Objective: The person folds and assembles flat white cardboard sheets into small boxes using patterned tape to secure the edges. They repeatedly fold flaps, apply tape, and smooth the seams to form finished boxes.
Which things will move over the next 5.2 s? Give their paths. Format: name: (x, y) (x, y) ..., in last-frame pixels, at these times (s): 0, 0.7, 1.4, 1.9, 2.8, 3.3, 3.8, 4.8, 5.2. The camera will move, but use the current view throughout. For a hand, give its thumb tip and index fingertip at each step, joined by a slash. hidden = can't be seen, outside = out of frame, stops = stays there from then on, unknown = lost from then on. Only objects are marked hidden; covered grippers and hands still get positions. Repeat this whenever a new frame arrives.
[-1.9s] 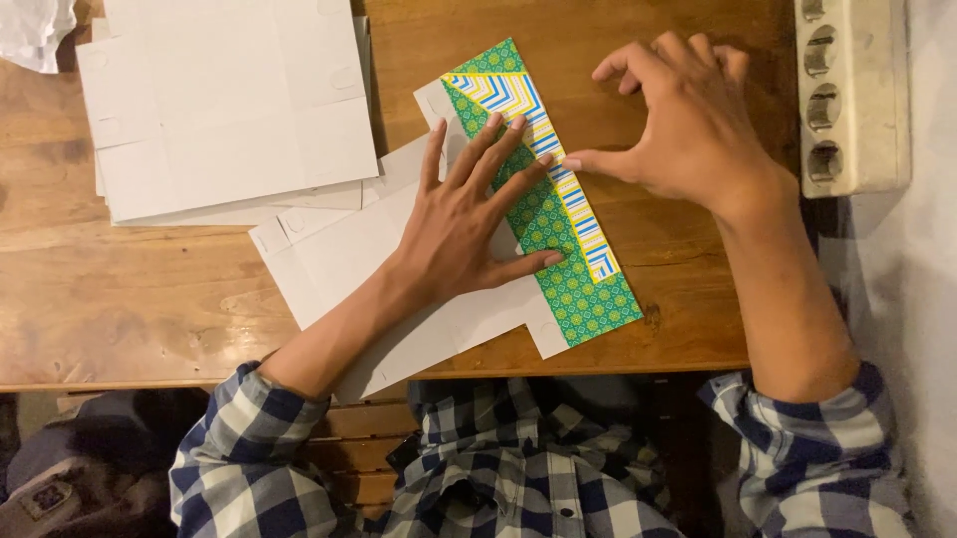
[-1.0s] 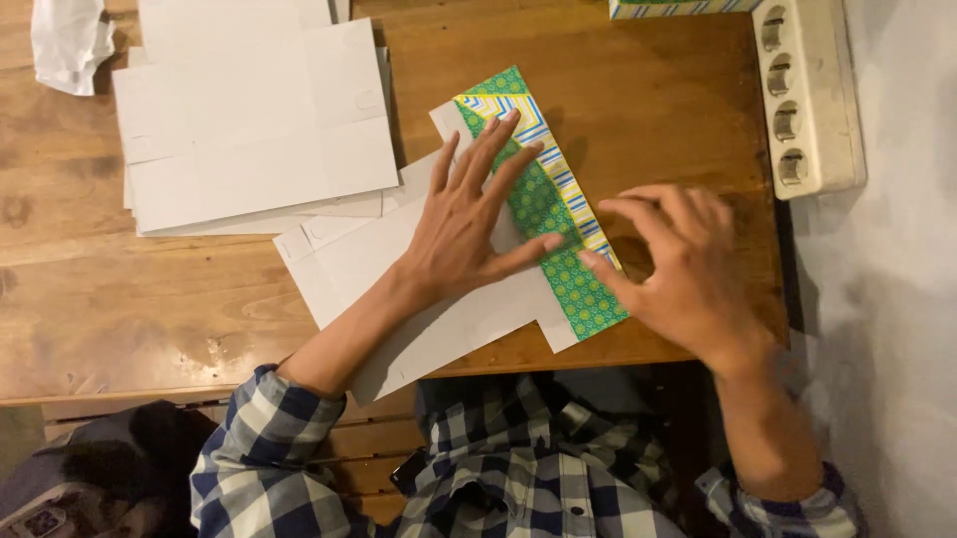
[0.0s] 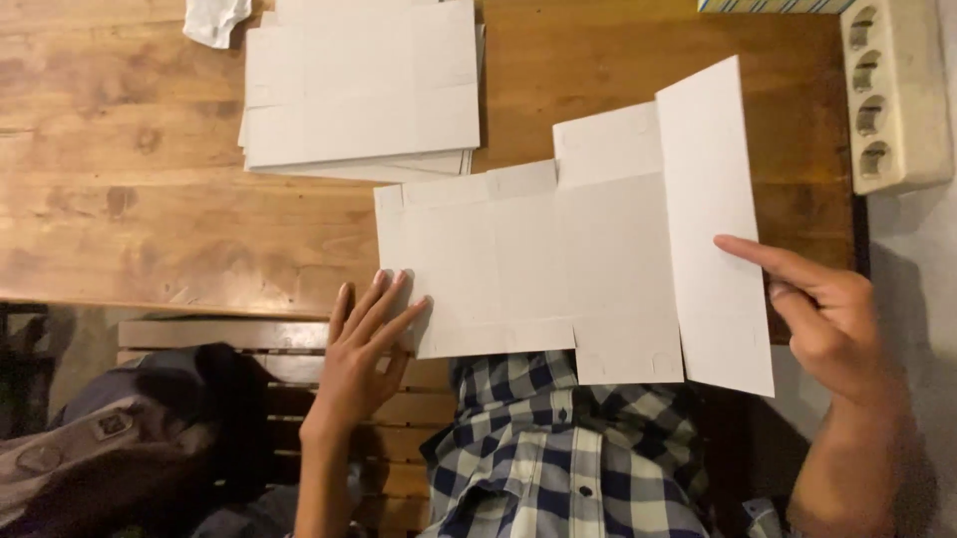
green patterned cardboard box blank: (565, 257) (605, 269) (568, 235) (577, 237) (582, 236) (569, 234) stops
left hand: (401, 336)/(422, 301) (302, 315)/(337, 318) (315, 103)/(318, 77) (685, 323)/(692, 242) (695, 309)/(690, 218) (661, 272)/(669, 203) (684, 273)/(683, 206) stops
right hand: (779, 294)/(728, 248) (842, 238)/(820, 223) (746, 230)/(740, 240) (744, 220)/(735, 208) (717, 263)/(701, 218) (726, 243)/(705, 220) (693, 217)/(712, 222) (691, 241)/(722, 193) (689, 285)/(728, 230)

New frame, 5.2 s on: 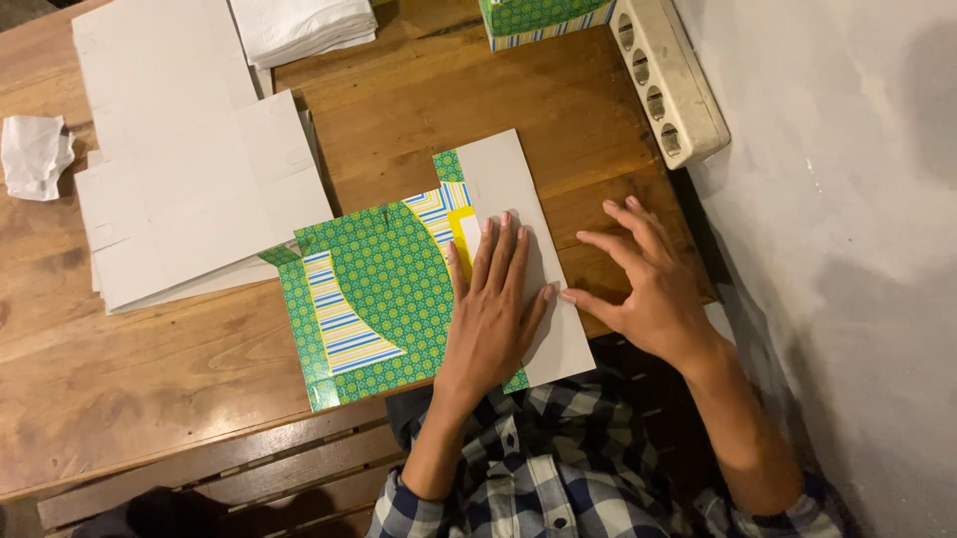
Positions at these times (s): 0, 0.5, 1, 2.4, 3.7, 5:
green patterned cardboard box blank: (441, 284) (442, 285) (443, 286) (442, 286) (453, 296) (448, 162)
left hand: (555, 289)/(528, 231) (554, 290)/(531, 232) (555, 290)/(530, 233) (555, 291)/(530, 232) (390, 413)/(380, 373) unknown
right hand: (563, 296)/(578, 237) (564, 269)/(575, 228) (543, 194)/(557, 162) (570, 293)/(573, 253) (593, 262)/(577, 274) (503, 288)/(507, 309)

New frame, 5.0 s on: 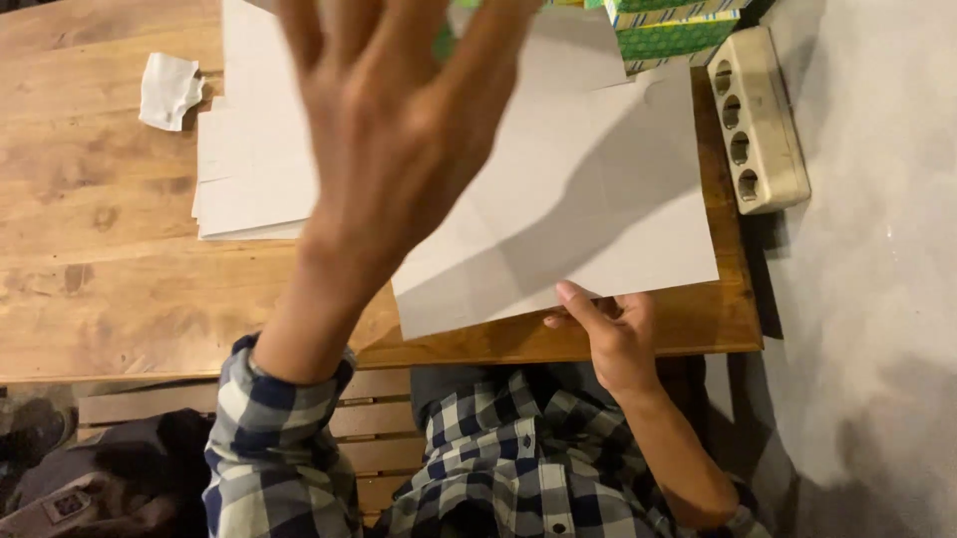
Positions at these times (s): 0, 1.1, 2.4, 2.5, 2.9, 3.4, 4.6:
green patterned cardboard box blank: (538, 164) (496, 152) (490, 154) (489, 153) (506, 158) stops
right hand: (563, 290)/(561, 310) (641, 295)/(640, 267) (553, 310)/(563, 261) (550, 315)/(558, 267) (539, 325)/(531, 288) (541, 326)/(530, 291) (581, 269)/(596, 264)

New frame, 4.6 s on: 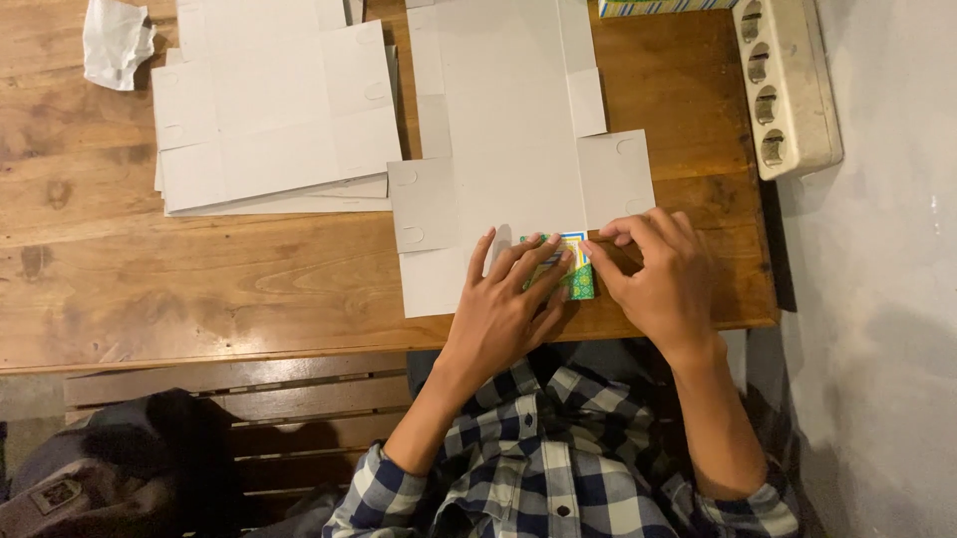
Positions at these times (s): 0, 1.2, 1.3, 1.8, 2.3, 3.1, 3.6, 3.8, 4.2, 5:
left hand: (563, 290)/(574, 258) (561, 289)/(573, 258) (561, 290)/(573, 258) (562, 289)/(571, 261) (563, 290)/(573, 260) (563, 292)/(573, 260) (562, 291)/(573, 260) (563, 291)/(573, 261) (475, 295)/(411, 255) (488, 339)/(408, 286)
right hand: (588, 244)/(604, 238) (593, 287)/(610, 276) (592, 279)/(609, 269) (590, 240)/(609, 232) (590, 249)/(609, 236) (598, 291)/(613, 266) (593, 271)/(613, 246) (592, 255)/(612, 233) (557, 266)/(539, 256) (505, 289)/(499, 266)

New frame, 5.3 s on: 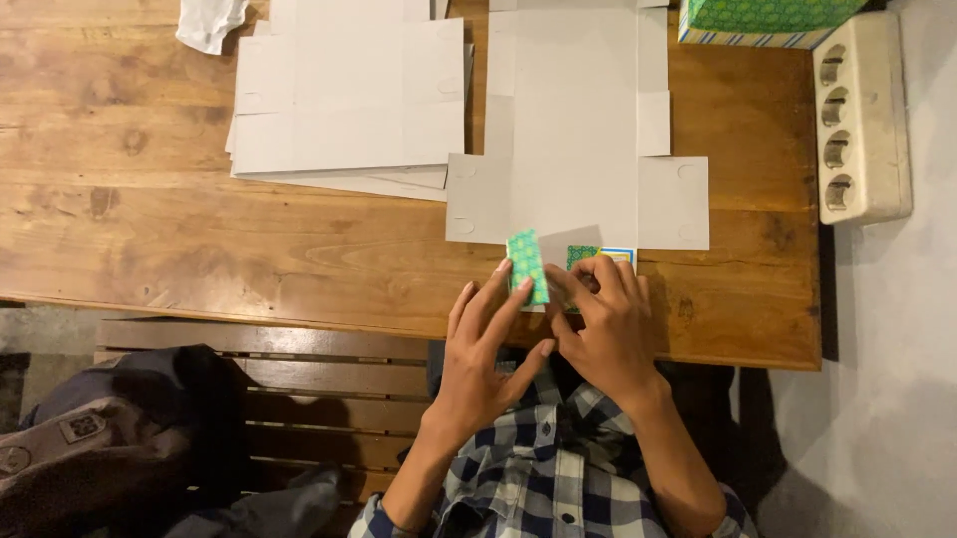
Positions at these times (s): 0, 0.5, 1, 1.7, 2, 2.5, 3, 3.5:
left hand: (552, 341)/(530, 281) (558, 341)/(556, 294) (507, 266)/(509, 224) (510, 281)/(509, 213) (511, 307)/(511, 219) (512, 317)/(511, 216) (513, 259)/(511, 207) (512, 265)/(511, 213)
right hand: (556, 298)/(549, 273) (564, 285)/(559, 253) (557, 285)/(550, 262) stops

